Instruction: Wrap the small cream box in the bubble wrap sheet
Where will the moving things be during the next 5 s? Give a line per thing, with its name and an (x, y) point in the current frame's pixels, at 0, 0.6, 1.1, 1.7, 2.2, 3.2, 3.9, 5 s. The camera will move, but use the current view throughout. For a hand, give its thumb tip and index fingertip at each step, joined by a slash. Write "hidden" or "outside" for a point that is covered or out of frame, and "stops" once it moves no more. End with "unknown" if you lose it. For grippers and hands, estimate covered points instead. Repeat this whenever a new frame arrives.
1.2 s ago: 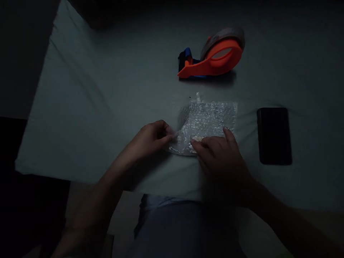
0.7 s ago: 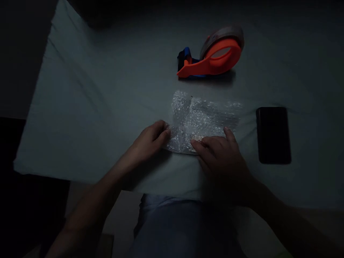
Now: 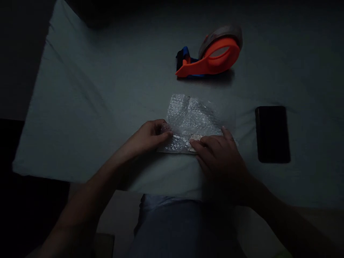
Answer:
clear bubble wrap sheet: (195, 123) (209, 123) (212, 125) (213, 131) (211, 133) (206, 132) (206, 132) (202, 130)
small cream box with red logo: (198, 140) hidden hidden (203, 148) (202, 151) hidden hidden hidden
left hand: (176, 133)/(169, 135) (192, 133)/(191, 112) (193, 151)/(201, 149) (197, 158)/(204, 155) (198, 169)/(206, 157) (196, 164)/(202, 159) (200, 163)/(198, 163) (197, 165)/(199, 162)
right hand: (200, 153)/(192, 144) (203, 154)/(192, 145) (207, 158)/(198, 149) (233, 157)/(240, 144) (220, 157)/(222, 159) (208, 162)/(207, 145) (220, 142)/(215, 137) (205, 170)/(201, 161)

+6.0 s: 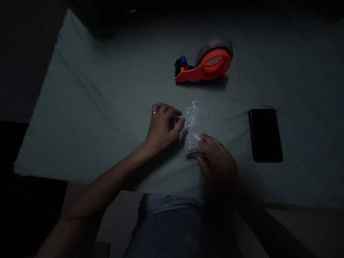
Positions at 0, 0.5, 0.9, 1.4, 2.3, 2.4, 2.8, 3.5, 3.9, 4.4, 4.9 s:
small cream box with red logo: hidden hidden hidden hidden hidden hidden (199, 132) hidden hidden hidden (192, 135)
left hand: (187, 121)/(183, 118) (194, 124)/(192, 113) (190, 121)/(184, 117) (190, 125)/(187, 126) (194, 122)/(191, 117) (195, 124)/(190, 109) (190, 116)/(192, 120) (204, 140)/(208, 127) (201, 133)/(201, 121) (188, 127)/(194, 108) (190, 136)/(200, 120)
right hand: (202, 155)/(196, 141) (201, 157)/(195, 148) (200, 157)/(195, 149) (200, 156)/(195, 150) (200, 154)/(197, 141) (200, 152)/(197, 136) (200, 141)/(197, 120) (207, 126)/(205, 126) (199, 139)/(196, 135) (194, 139)/(189, 135) (199, 141)/(198, 121)

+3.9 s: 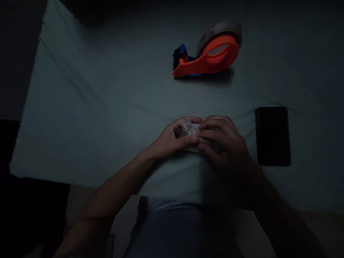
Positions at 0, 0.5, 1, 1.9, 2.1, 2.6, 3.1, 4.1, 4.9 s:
clear bubble wrap sheet: (192, 133) (189, 131) (193, 135) (195, 138) (193, 137) (204, 133) (201, 132) (202, 131) (198, 126)
small cream box with red logo: hidden hidden (191, 137) (195, 140) (197, 141) (202, 141) (197, 146) (198, 141) (198, 141)
left hand: (201, 138)/(202, 122) (186, 130)/(193, 107) (189, 139)/(201, 121) (190, 141)/(198, 129) (189, 142)/(198, 131) (197, 146)/(202, 120) (200, 159)/(196, 147) (181, 125)/(187, 119) (170, 117)/(177, 112)
right hand: (199, 144)/(195, 139) (194, 142)/(188, 138) (199, 144)/(198, 123) (203, 137)/(198, 130) (197, 139)/(191, 138) (226, 113)/(227, 108) (229, 115)/(234, 104) (220, 124)/(212, 116) (220, 129)/(218, 115)

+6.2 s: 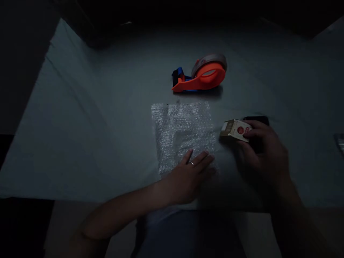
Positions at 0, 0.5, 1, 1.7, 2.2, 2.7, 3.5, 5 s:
clear bubble wrap sheet: (184, 146) (186, 146) (188, 146) (188, 147) (189, 146) (190, 129) stops
small cream box with red logo: (236, 131) (232, 131) (193, 142) (194, 145) (195, 144) (194, 143) (194, 143) (192, 145)
left hand: (200, 187)/(216, 171) (197, 187)/(216, 174) (211, 194)/(218, 177) (198, 181)/(216, 172) (191, 179)/(195, 179) (186, 148)/(191, 148) (187, 136)/(183, 138) (178, 141)/(162, 113)
right hand: (235, 142)/(241, 136) (232, 141)/(235, 134) (198, 149)/(193, 143) (199, 152)/(194, 146) (198, 151)/(194, 144) (231, 146)/(212, 143) (215, 139)/(214, 134) (195, 151)/(191, 144)

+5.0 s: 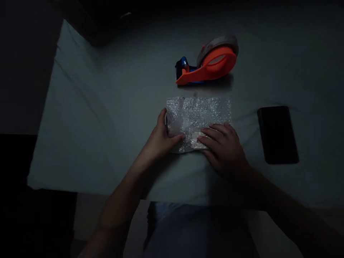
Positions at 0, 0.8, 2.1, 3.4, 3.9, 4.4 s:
clear bubble wrap sheet: (198, 123) (209, 118) (203, 121) (196, 124) (194, 126) (196, 130)
left hand: (185, 137)/(167, 108) (204, 147)/(208, 144) (205, 145)/(208, 141) (206, 147)/(206, 144) (196, 144)/(206, 135) (193, 143)/(205, 138)
right hand: (203, 147)/(198, 140) (209, 149)/(204, 146) (212, 150)/(213, 157) (210, 145)/(219, 129) (213, 153)/(205, 141) unknown

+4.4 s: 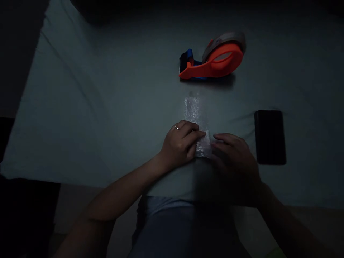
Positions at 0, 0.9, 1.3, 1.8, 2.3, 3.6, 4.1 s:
clear bubble wrap sheet: (197, 125) (196, 130) (194, 133) (198, 130) (199, 132) (200, 132) (193, 138)
left hand: (193, 138)/(206, 135) (191, 120)/(184, 130) (196, 126)/(193, 129) (205, 136)/(203, 124) (200, 130)/(200, 128) (202, 153)/(207, 118) (197, 154)/(197, 134)

